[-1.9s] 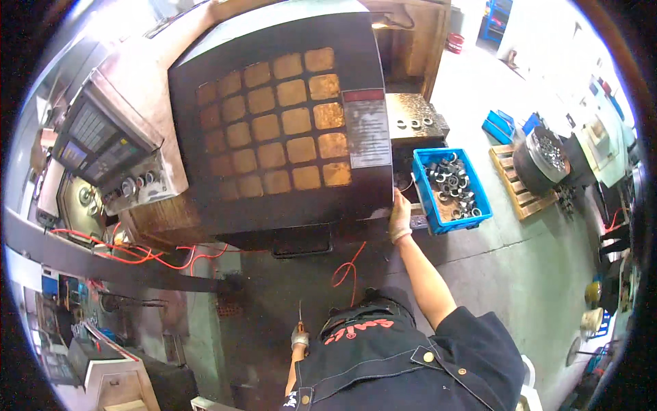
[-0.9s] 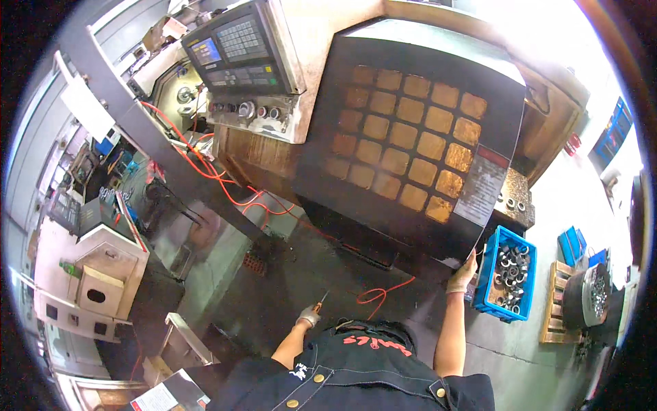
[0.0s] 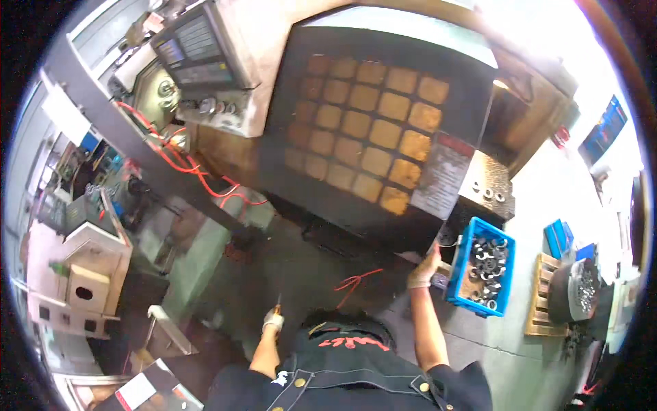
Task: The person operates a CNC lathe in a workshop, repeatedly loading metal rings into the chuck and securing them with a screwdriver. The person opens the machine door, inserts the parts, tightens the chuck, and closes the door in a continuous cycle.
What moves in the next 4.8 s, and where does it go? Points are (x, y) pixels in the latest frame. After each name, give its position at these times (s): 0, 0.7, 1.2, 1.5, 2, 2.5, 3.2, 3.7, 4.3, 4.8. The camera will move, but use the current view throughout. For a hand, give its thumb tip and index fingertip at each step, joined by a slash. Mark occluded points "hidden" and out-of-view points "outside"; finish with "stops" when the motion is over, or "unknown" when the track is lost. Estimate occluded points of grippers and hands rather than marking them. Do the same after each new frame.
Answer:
orange-handled screwdriver: (278, 306) (273, 289) (283, 276) (276, 278) (271, 274) (299, 264) (291, 260) (292, 258) (274, 274) (336, 188)
black sliding lathe door with amber grid window: (370, 136) (374, 127) (344, 121) (315, 113) (316, 93) (316, 93) (316, 93) (316, 93) (299, 104) (276, 83)
small metal ring: hidden hidden hidden hidden hidden hidden (497, 260) (357, 201) (314, 179) (376, 180)
left hand: (280, 310)/(278, 312) (276, 294)/(274, 286) (283, 284)/(282, 280) (275, 285)/(272, 282) (271, 283)/(271, 276) (295, 276)/(294, 268) (287, 271)/(284, 263) (287, 267)/(289, 262) (270, 286)/(273, 279) (337, 201)/(336, 193)
right hand: (437, 246)/(432, 238) (429, 241)/(419, 238) (385, 224)/(383, 222) (348, 210)/(347, 209) (414, 249)/(415, 254) (482, 257)/(487, 254) (493, 260)/(494, 261) (359, 203)/(355, 201) (312, 180)/(313, 181) (372, 186)/(369, 182)

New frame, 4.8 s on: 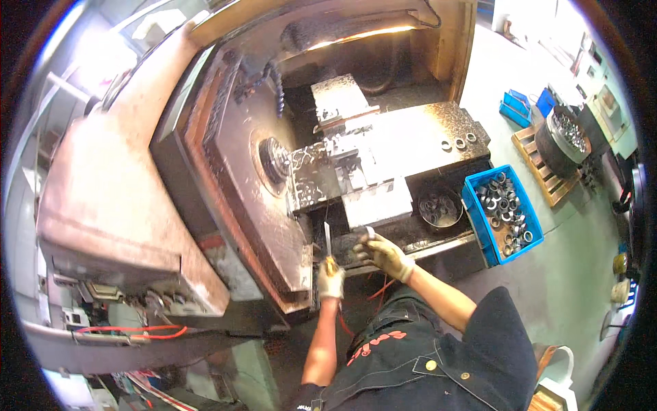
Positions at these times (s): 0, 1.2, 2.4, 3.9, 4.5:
orange-handled screwdriver: (328, 255) (288, 223) (307, 254) (335, 271) (339, 300)
small metal ring: (370, 233) (389, 210) (316, 223) (362, 265) (366, 282)
left hand: (340, 266)/(333, 259) (303, 229)/(294, 227) (319, 260)/(308, 257) (343, 283)/(329, 269) (342, 312)/(337, 309)
right hand: (372, 243)/(364, 240) (386, 215)/(382, 216) (323, 234)/(321, 223) (360, 271)/(358, 269) (364, 288)/(362, 287)

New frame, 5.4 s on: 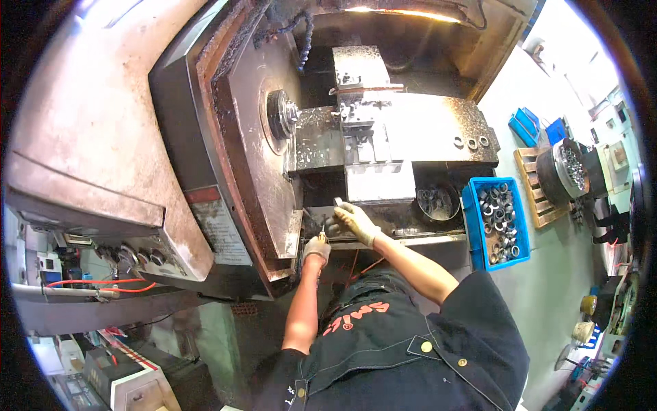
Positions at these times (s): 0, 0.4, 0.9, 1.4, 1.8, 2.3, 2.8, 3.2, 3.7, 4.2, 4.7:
orange-handled screwdriver: (322, 234) (306, 228) (319, 244) (319, 210) (299, 174) (296, 162) (299, 157) (291, 152) (299, 164) (317, 216) (186, 319)
small metal ring: (339, 202) (317, 194) (318, 127) (323, 124) (309, 103) (309, 104) (304, 113) (300, 117) (299, 117) (294, 117) (299, 111)
small metal ring: (296, 114) (296, 114) (296, 114) (296, 114) (299, 106) (300, 108) (308, 115) (310, 118) (310, 117) hidden hidden
left hand: (324, 243)/(320, 241) (321, 236)/(320, 234) (323, 252)/(317, 251) (323, 223)/(315, 218) (307, 188)/(298, 182) (299, 176)/(292, 171) (302, 173)/(296, 169) (294, 168)/(288, 163) (303, 180)/(297, 177) (325, 228)/(319, 219) (201, 319)/(184, 310)
right hand: (336, 208)/(335, 212) (325, 198)/(323, 200) (310, 134)/(309, 132) (313, 129)/(314, 129) (293, 106)/(300, 106) (294, 109)/(301, 105) (300, 113)/(297, 115) (303, 114)/(300, 115) (298, 117)/(298, 116) (294, 119)/(293, 117) (299, 111)/(299, 110)

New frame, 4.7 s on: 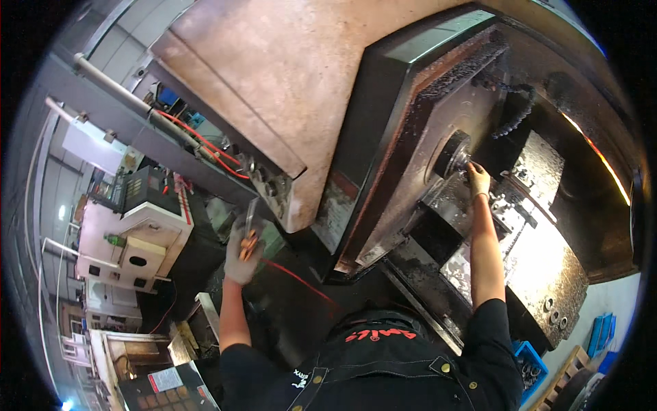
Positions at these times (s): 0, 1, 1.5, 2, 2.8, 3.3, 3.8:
orange-handled screwdriver: (249, 237) (262, 210) (286, 217) (285, 269) outside outside (282, 396)
black sliding lathe door with amber grid window: (357, 159) (357, 159) (347, 175) (337, 262) (281, 318) stops
small metal ring: hidden hidden hidden hidden outside (292, 395) (259, 366)
left hand: (260, 247)/(254, 231) (269, 217)/(265, 202) (281, 224)/(283, 204) (297, 290)/(303, 269) (348, 408)/outside (312, 410)/outside (288, 393)/(282, 396)
right hand: (467, 163)/(468, 161) (462, 175)/(468, 166) (328, 285)/(340, 266) (347, 304)/(361, 288) outside/(377, 409) (294, 394)/(290, 397) (254, 369)/(260, 368)

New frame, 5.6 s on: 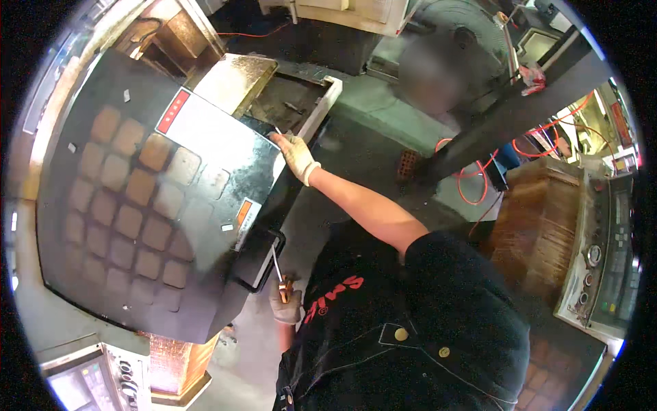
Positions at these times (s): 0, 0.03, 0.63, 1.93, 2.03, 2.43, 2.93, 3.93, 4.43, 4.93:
orange-handled screwdriver: (281, 279) (280, 280) (283, 284) (249, 289) (249, 283) (232, 283) (233, 284) (162, 245) (165, 238) (147, 235)
gray sliding lathe door with grid window: (149, 200) (146, 205) (135, 244) (109, 313) stops
small metal ring: hidden hidden hidden (220, 230) (216, 223) (174, 220) (161, 225) (145, 203) hidden hidden
small metal ring: hidden hidden hidden (137, 210) (137, 210) (137, 210) (137, 210) (137, 210) (142, 198) (143, 210)
left hand: (298, 293)/(285, 276) (298, 293)/(284, 276) (296, 290)/(288, 284) (259, 294)/(253, 297) (257, 289)/(252, 293) (239, 283)/(233, 285) (240, 283)/(235, 285) (171, 241)/(169, 246) (173, 243)/(172, 248) (160, 233)/(158, 238)
right hand: (270, 138)/(268, 144) (270, 138)/(268, 144) (244, 194)/(239, 201) (217, 230)/(221, 230) (213, 225)/(216, 226) (170, 218)/(181, 217) (168, 230)/(162, 227) (137, 202)/(144, 198) (138, 203)/(140, 196) (141, 211)/(145, 212)

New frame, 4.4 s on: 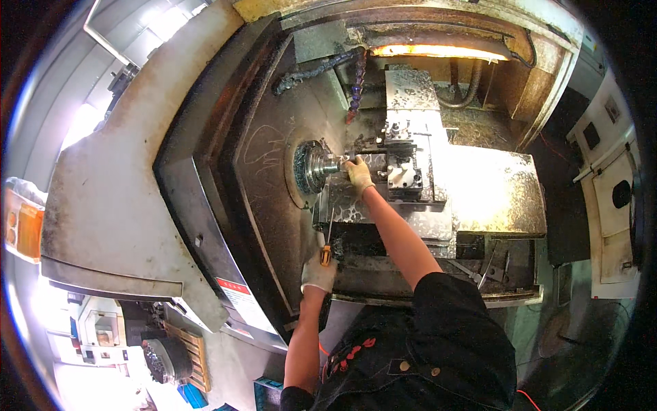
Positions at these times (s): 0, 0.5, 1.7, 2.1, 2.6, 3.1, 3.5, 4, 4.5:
orange-handled screwdriver: (327, 246) (316, 217) (330, 236) (323, 237) (333, 232) (321, 238) (324, 250) (326, 240) (319, 289)
small metal ring: hidden hidden hidden (339, 249) (348, 247) (348, 223) (333, 200) (334, 170) (320, 176)
small metal ring: (343, 164) (333, 180) (346, 191) hidden hidden hidden hidden hidden hidden
left hand: (329, 260)/(322, 258) (329, 235)/(320, 230) (337, 249)/(329, 241) (338, 243)/(331, 238) (347, 242)/(339, 237) (335, 249)/(325, 247) (332, 262)/(325, 257) (334, 252)/(328, 249) (327, 299)/(319, 291)
right hand: (335, 164)/(342, 159) (332, 180)/(333, 180) (341, 203)/(346, 194) (340, 254)/(338, 242) (348, 251)/(349, 243) (349, 226)/(347, 227) (335, 202)/(333, 200) (333, 178)/(335, 175) (317, 185)/(323, 168)

